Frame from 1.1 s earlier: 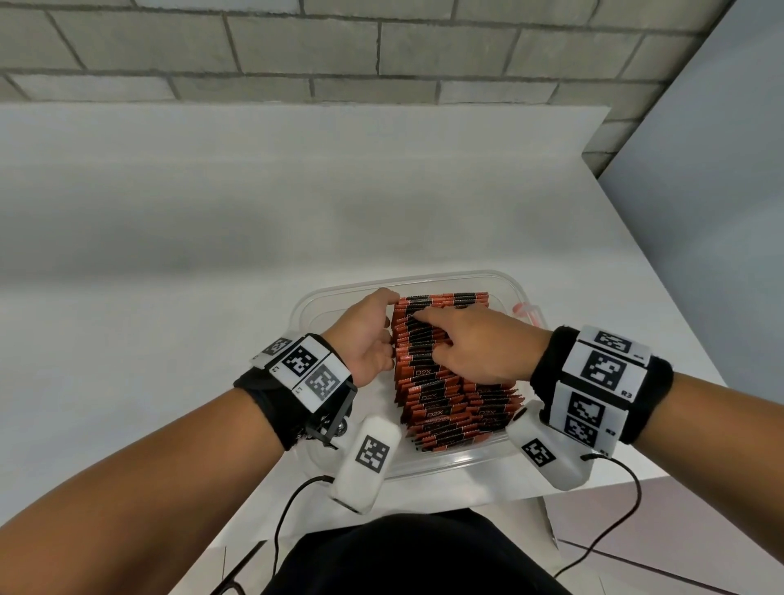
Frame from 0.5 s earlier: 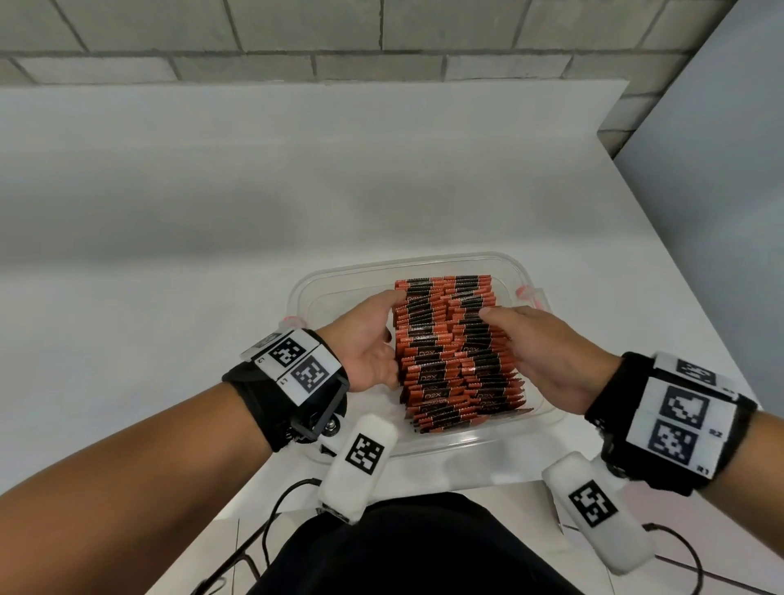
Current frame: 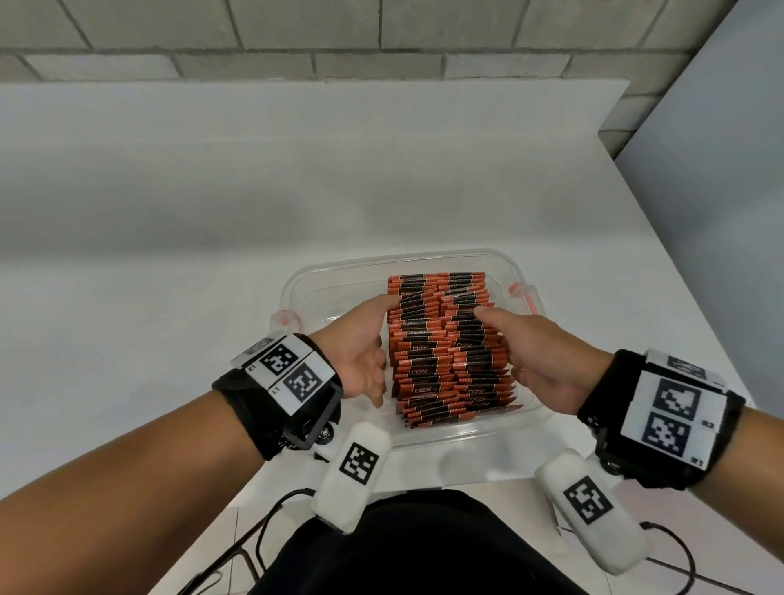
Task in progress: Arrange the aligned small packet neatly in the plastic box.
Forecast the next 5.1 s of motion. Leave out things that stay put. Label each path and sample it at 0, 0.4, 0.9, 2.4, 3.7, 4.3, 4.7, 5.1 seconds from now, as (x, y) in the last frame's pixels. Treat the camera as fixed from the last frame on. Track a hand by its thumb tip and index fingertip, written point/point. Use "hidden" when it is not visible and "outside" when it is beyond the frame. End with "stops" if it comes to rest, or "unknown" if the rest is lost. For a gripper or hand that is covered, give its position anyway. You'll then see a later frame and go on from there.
left hand: (415, 306)/(411, 348) (412, 318)/(418, 359) (410, 322)/(404, 353) (407, 319)/(417, 341) (411, 331)/(388, 361) (408, 329)/(406, 357) (373, 302)/(373, 320) (265, 352)/(253, 354)
right hand: (469, 311)/(452, 328) (465, 311)/(452, 332) (466, 322)/(453, 338) (446, 394)/(458, 412) (465, 374)/(446, 382) (459, 387)/(419, 384) (468, 321)/(447, 310) (540, 338)/(544, 334)

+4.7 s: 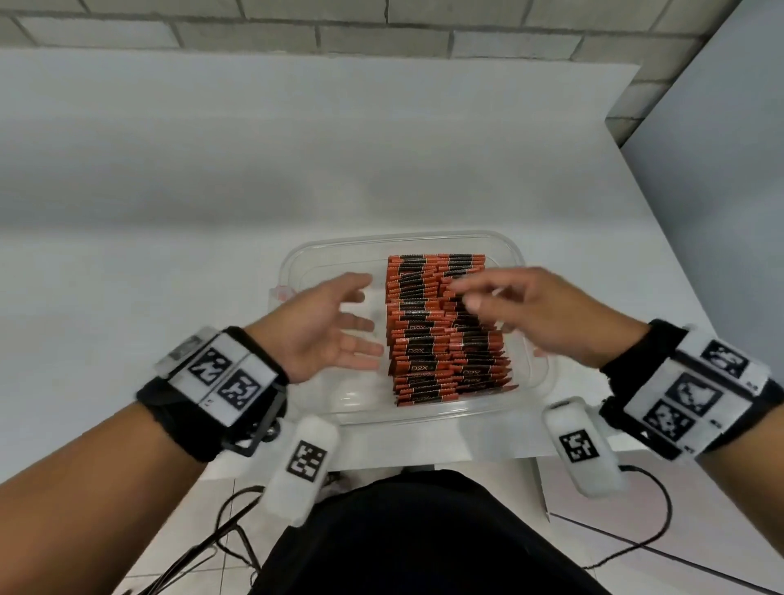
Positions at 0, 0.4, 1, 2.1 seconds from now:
stack of orange and black packets: (446, 329) (445, 327) (423, 274) (411, 119)
clear plastic box with red latches: (413, 326) (413, 326) (391, 276) (389, 121)
left hand: (371, 279)/(371, 299) (263, 326)/(251, 328) (271, 313)/(259, 311) (300, 134)/(297, 133)
right hand: (467, 299)/(446, 289) (537, 320)/(541, 317) (508, 305)/(516, 299) (480, 144)/(480, 131)

